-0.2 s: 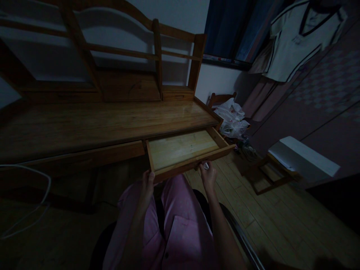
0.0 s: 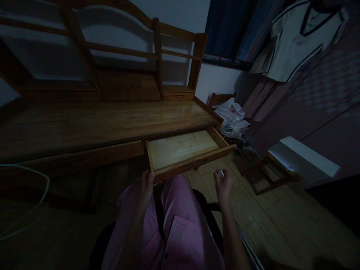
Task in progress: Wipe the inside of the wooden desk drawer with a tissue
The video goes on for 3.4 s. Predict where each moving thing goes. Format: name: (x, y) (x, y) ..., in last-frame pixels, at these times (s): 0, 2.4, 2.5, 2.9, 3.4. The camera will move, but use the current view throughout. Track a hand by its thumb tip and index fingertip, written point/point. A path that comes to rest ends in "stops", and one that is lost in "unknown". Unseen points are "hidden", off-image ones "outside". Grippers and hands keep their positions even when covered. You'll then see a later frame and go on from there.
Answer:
white tissue: (221, 174) (224, 163) (233, 171) (216, 176) (217, 164)
right hand: (216, 171)/(217, 172) (226, 173)/(226, 167) (234, 178)/(234, 173) (224, 166)/(219, 170) (214, 149)/(216, 156)

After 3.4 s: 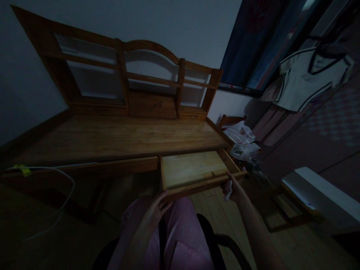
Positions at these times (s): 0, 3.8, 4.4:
wooden desk drawer: (198, 173) (194, 154) (194, 154)
white tissue: (228, 191) (190, 140) (190, 141)
left hand: (167, 193)/(165, 190) (188, 137)/(187, 136) (187, 142)/(187, 137)
right hand: (226, 174)/(227, 182) (196, 139)/(197, 129) (194, 141)/(191, 136)

